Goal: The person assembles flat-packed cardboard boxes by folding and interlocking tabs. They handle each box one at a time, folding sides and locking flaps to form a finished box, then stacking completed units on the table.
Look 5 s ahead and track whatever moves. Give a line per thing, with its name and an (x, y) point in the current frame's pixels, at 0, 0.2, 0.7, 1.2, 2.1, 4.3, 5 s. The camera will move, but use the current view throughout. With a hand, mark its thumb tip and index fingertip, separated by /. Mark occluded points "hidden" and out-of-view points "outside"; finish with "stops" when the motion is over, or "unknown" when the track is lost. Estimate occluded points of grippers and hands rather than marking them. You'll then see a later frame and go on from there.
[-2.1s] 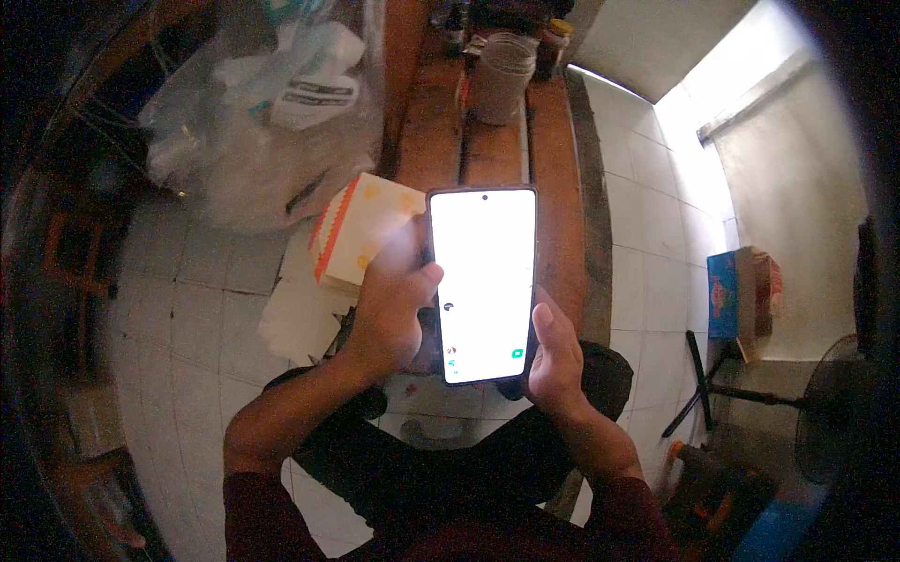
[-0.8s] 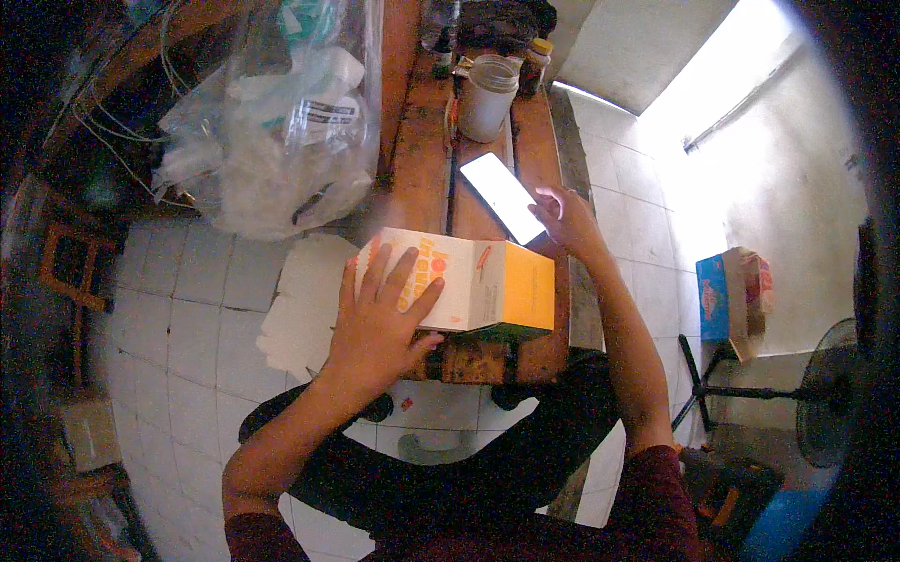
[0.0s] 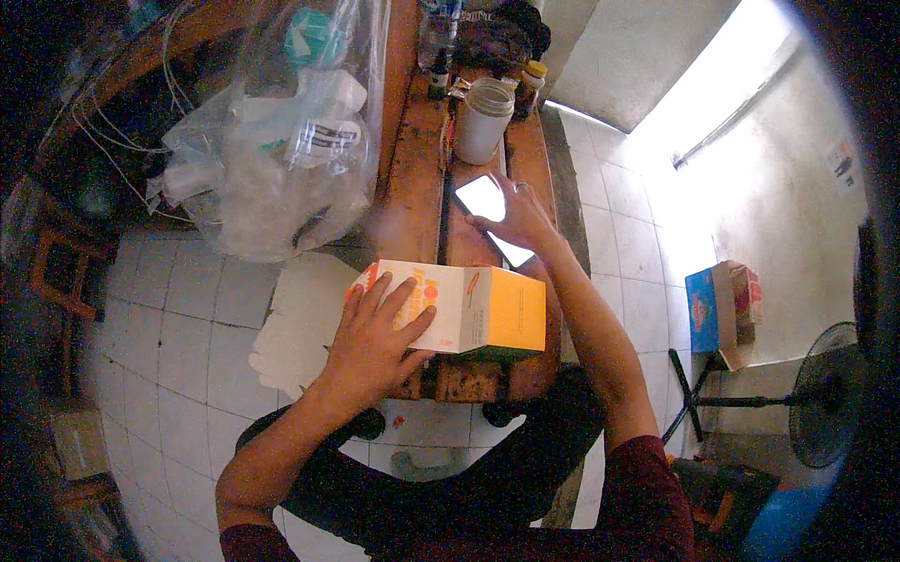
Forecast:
black smartphone: (495, 219) (494, 219) (491, 151) (487, 142) stops
stack of folded printed boxes: (450, 309) (451, 308) (455, 309) (452, 306) (452, 309) (525, 376) (408, 318)
right hand: (469, 221)/(493, 172) (478, 233)/(507, 184) (470, 154)/(522, 138) (456, 140)/(516, 128) (591, 249)/(587, 237) (742, 460)/(797, 333) (436, 348)/(425, 309)

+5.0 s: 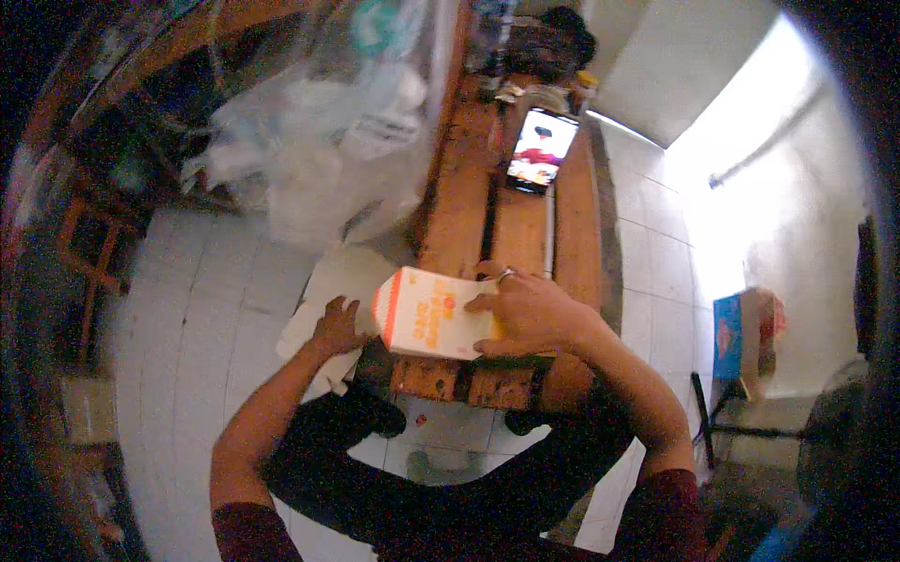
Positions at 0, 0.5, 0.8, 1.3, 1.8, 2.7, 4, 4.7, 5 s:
stack of folded printed boxes: (461, 316) (498, 321) (498, 321) (498, 321) (498, 321) (498, 321) (490, 283) (508, 248) (510, 248)
left hand: (363, 341)/(355, 303) (379, 343)/(368, 303) (383, 337)/(368, 303) (384, 339)/(372, 309) (379, 334)/(367, 305) (382, 329)/(377, 305) (384, 335)/(384, 314) (374, 337)/(365, 316) (396, 334)/(384, 291)
right hand: (485, 349)/(477, 309) (588, 182)/(576, 180) (573, 165)/(554, 165) (553, 166)/(552, 169) (570, 163)/(556, 174) (553, 165)/(556, 174) (552, 338)/(525, 290) (562, 319)/(565, 262) (447, 427)/(427, 386)

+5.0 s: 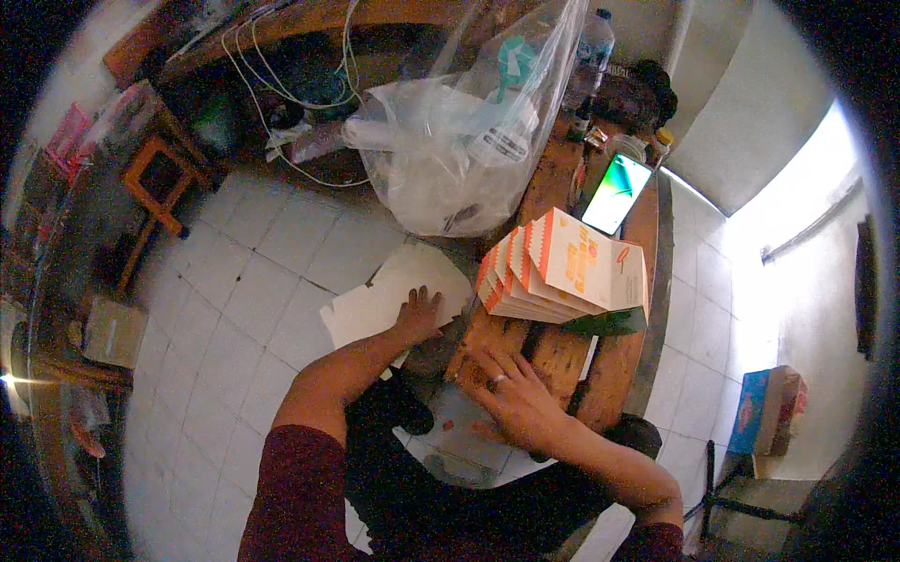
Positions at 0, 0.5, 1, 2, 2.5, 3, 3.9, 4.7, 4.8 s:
printed cardboard box blank: (392, 295) (393, 297) (387, 312) (270, 308) (516, 467) (531, 433) (541, 515) (522, 379) (521, 380)
left hand: (437, 339)/(435, 297) (424, 313)/(423, 300) (377, 296)/(378, 291) (180, 349)/(176, 331) (516, 377)/(513, 351) (485, 390)/(468, 388) (456, 430)/(436, 430) (507, 377)/(508, 352) (508, 377)/(509, 352)
right hand: (477, 425)/(468, 382) (474, 420)/(466, 371) (410, 360)/(396, 329) (372, 360)/(381, 324) (553, 399)/(543, 351) (496, 452)/(504, 409) (538, 403)/(540, 396) (526, 388)/(536, 385) (526, 386)/(536, 383)

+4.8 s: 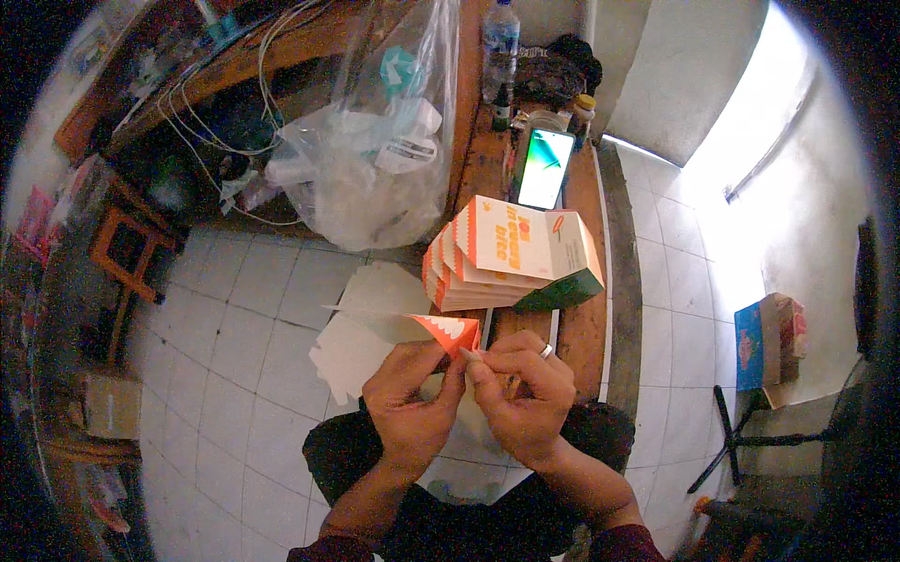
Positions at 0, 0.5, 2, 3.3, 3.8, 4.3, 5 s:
printed cardboard box blank: (439, 351) (435, 349) (458, 392) (473, 441) (467, 444) (471, 450) (385, 319)
left hand: (458, 360)/(450, 335) (459, 366)/(450, 340) (449, 384)/(450, 363) (458, 445)/(481, 411) (450, 435)/(475, 396) (453, 465)/(467, 427) (508, 444)/(498, 406)
right hand: (474, 364)/(482, 359) (466, 362)/(468, 346) (490, 408)/(487, 404) (490, 447)/(495, 438) (478, 438)/(481, 433) (457, 452)/(457, 418) (494, 386)/(483, 367)

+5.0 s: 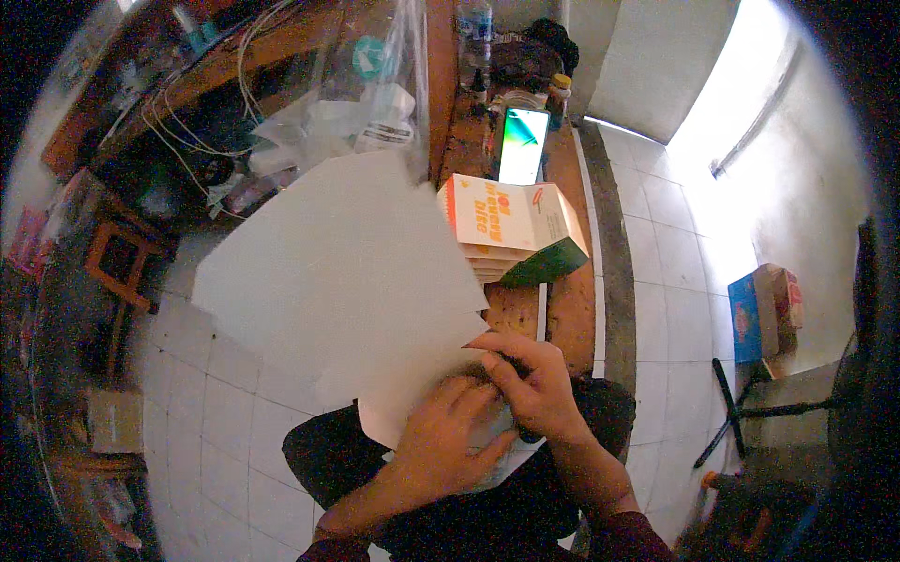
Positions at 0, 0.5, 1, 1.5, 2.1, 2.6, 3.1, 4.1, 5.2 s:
printed cardboard box blank: (368, 302) (373, 318) (373, 324) (474, 439) (466, 378) (480, 393) (492, 397) (481, 367) (361, 279)
left hand: (500, 423)/(486, 384) (419, 374)/(408, 360) (414, 370)/(409, 355) (457, 430)/(457, 414) (455, 370)/(458, 365) (473, 388)/(478, 377) (461, 424)/(467, 400) (459, 417)/(473, 366) (396, 343)/(409, 329)
right hand: (482, 364)/(470, 346) (466, 396)/(464, 386) (464, 411)/(460, 394) (518, 424)/(500, 414) (511, 385)/(503, 388) (495, 394)/(488, 396) (491, 400)/(486, 374) (537, 357)/(528, 330) (440, 384)/(449, 361)

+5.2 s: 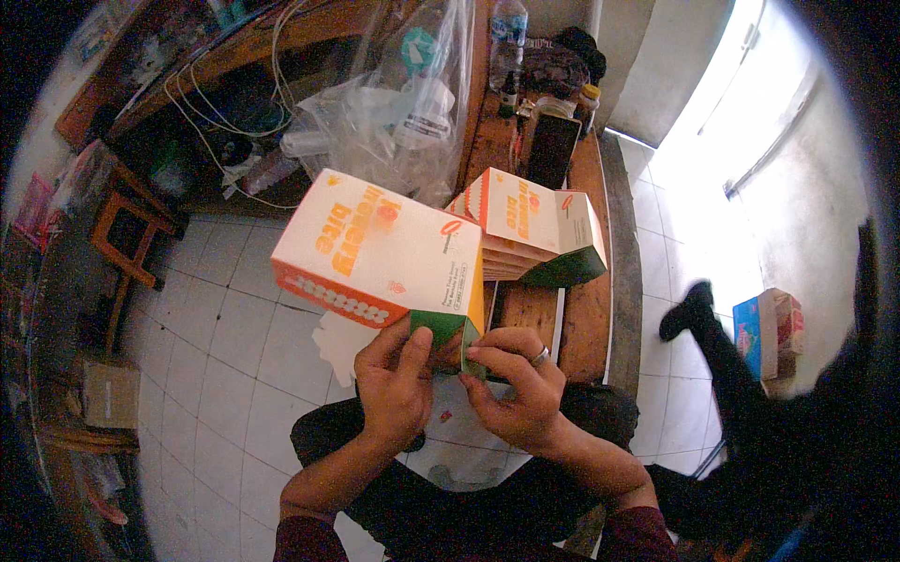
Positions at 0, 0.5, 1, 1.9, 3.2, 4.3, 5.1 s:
printed cardboard box blank: (394, 267) (398, 306) (405, 324) (390, 281) (489, 366) (493, 333) (487, 322)
left hand: (424, 333)/(438, 320) (458, 360)/(455, 343) (473, 360)/(472, 346) (444, 360)/(433, 327) (454, 395)/(452, 391) (461, 393)/(487, 362) (459, 400)/(482, 371)
right hand: (463, 377)/(477, 354) (493, 366)/(504, 361) (500, 358)/(508, 358) (466, 397)/(461, 344) (490, 396)/(484, 363) (492, 390)/(492, 392) (495, 386)/(498, 389)

